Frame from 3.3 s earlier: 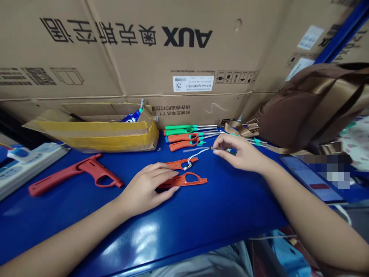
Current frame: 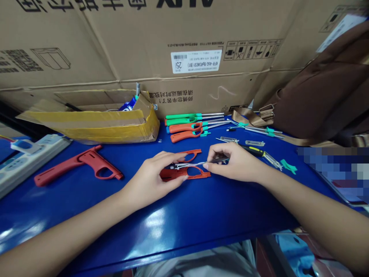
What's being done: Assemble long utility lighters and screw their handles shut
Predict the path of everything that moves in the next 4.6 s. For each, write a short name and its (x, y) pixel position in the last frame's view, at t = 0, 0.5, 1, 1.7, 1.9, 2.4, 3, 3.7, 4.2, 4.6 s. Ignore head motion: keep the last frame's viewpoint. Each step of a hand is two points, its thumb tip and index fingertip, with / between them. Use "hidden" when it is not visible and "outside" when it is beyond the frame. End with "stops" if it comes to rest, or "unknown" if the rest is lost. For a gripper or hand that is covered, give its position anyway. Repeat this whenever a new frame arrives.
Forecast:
metal nozzle tube with igniter wires: (219, 162) (215, 168) (215, 166) (218, 166) (218, 167) (217, 172) (209, 173) (204, 180) (215, 177) (212, 176)
left hand: (186, 177)/(190, 156) (177, 172)/(187, 168) (180, 176)/(187, 170) (183, 178)/(188, 170) (183, 177)/(189, 169) (185, 181)/(191, 172) (182, 175)/(189, 176) (187, 184)/(190, 171) (187, 183)/(187, 180) (184, 186)/(189, 179)
right hand: (205, 166)/(212, 168) (209, 174)/(216, 171) (206, 171)/(215, 171) (213, 167)/(212, 173) (213, 168)/(213, 174) (212, 174)/(218, 177) (194, 177)/(189, 173) (198, 176)/(190, 177) (204, 176)/(200, 179) (204, 179)/(205, 184)

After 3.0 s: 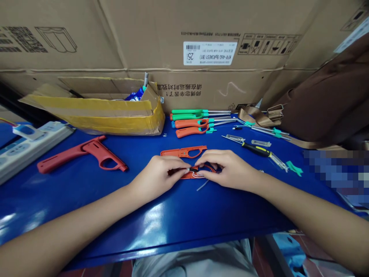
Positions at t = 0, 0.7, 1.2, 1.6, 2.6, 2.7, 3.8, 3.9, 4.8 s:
orange lighter handle half-shell: (187, 175) (186, 175) (193, 175) (194, 173) (188, 179) (189, 179) (195, 174) (196, 172) (191, 173)
metal nozzle tube with igniter wires: (218, 170) (212, 176) (224, 174) (220, 172) (216, 175) (216, 175) (232, 170) stops
clear plastic gas tank: (235, 138) (235, 138) (235, 138) (235, 138) (235, 138) (235, 138) (234, 138) (234, 138) (227, 135)
left hand: (188, 171)/(195, 172) (192, 179)/(196, 166) (193, 178)/(192, 176) (190, 181)/(194, 174) (195, 178)/(201, 180) (195, 179)/(200, 181) (193, 180)/(198, 180) (193, 179)/(197, 177) (189, 178)/(195, 172)
right hand: (199, 173)/(194, 169) (204, 172)/(195, 173) (211, 173)/(206, 175) (210, 175)/(211, 180) (209, 180)/(206, 182) (208, 179)/(206, 183) (217, 152)/(216, 152) (229, 143)/(226, 138) (227, 137)/(227, 136)

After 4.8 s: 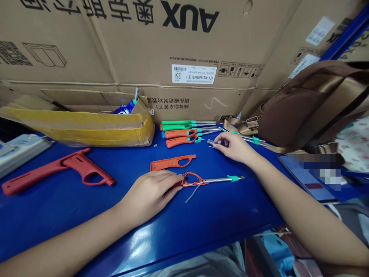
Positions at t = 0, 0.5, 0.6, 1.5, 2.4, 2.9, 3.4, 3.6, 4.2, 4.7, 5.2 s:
metal nozzle tube with igniter wires: (220, 180) (220, 180) (220, 180) (220, 180) (220, 180) hidden hidden hidden (210, 176) (226, 169) (226, 168)
green plastic trigger: (271, 171) (271, 171) (271, 171) (210, 156) (196, 164) (193, 174) (192, 172) (191, 175) (188, 178) stops
clear plastic gas tank: (214, 144) (205, 153) stops
left hand: (180, 187)/(185, 181) (180, 187)/(185, 180) (180, 186)/(185, 180) (181, 185)/(185, 180) (185, 181)/(190, 175) (190, 188)/(188, 180) (182, 189)/(184, 177) stops
right hand: (214, 145)/(214, 145) (240, 146)/(240, 146) (254, 150)/(252, 147) (217, 160)/(205, 154) (195, 166)/(197, 160) (187, 182)/(197, 172) (199, 170)/(194, 172) (197, 173)/(196, 176) (197, 177)/(196, 180) (196, 178)/(198, 182) (195, 180)/(197, 184)

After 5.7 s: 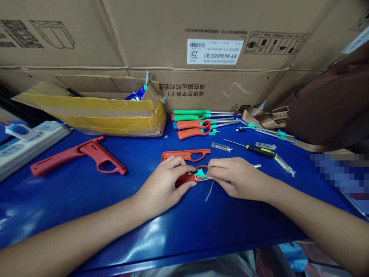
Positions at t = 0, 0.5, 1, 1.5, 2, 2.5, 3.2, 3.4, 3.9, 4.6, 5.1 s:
orange lighter handle half-shell: (189, 177) (193, 175) (195, 175) (194, 175) (195, 175) (196, 175) (194, 176) (194, 176) (193, 175) (194, 179) (186, 181)
metal nozzle tube with igniter wires: (251, 167) (254, 166) (253, 162) (254, 164) (254, 166) (254, 166) (231, 173) (230, 176) (231, 175) stops
clear plastic gas tank: (221, 147) (221, 147) (221, 147) (221, 147) (221, 147) (221, 147) (221, 147) (221, 147) (221, 147) (222, 147) (195, 176)
left hand: (194, 182)/(197, 171) (195, 183)/(201, 176) (195, 183)/(199, 180) (195, 185)/(200, 181) (194, 183)/(199, 181) (192, 187)/(197, 182) (193, 183)/(201, 182) (192, 184)/(201, 181) (194, 184)/(202, 181) (192, 182)/(188, 169) (197, 185)/(199, 165)
right hand: (214, 175)/(210, 181) (212, 177)/(206, 178) (212, 178)/(209, 179) (212, 179)/(209, 182) (211, 177)/(207, 180) (210, 177)/(209, 180) (215, 177)/(212, 181) (215, 180)/(213, 185) (216, 182)/(211, 185) (227, 151)/(224, 145) (206, 179)/(201, 176)

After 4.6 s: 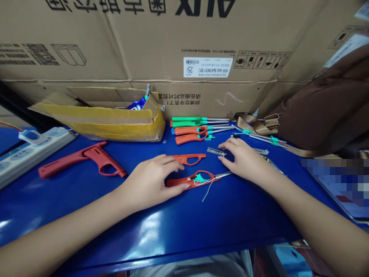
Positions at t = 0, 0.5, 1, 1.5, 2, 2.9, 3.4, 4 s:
orange lighter handle half-shell: (188, 182) (179, 182) (185, 181) stops
clear plastic gas tank: (217, 152) (189, 179) (182, 173) (183, 179) (183, 180) stops
left hand: (186, 185)/(183, 173) (190, 187)/(193, 168) (185, 177)/(188, 173) (187, 183)/(192, 178) stops
right hand: (221, 156)/(218, 150) (199, 182)/(195, 179) (212, 193)/(208, 195) (202, 178)/(201, 182) stops

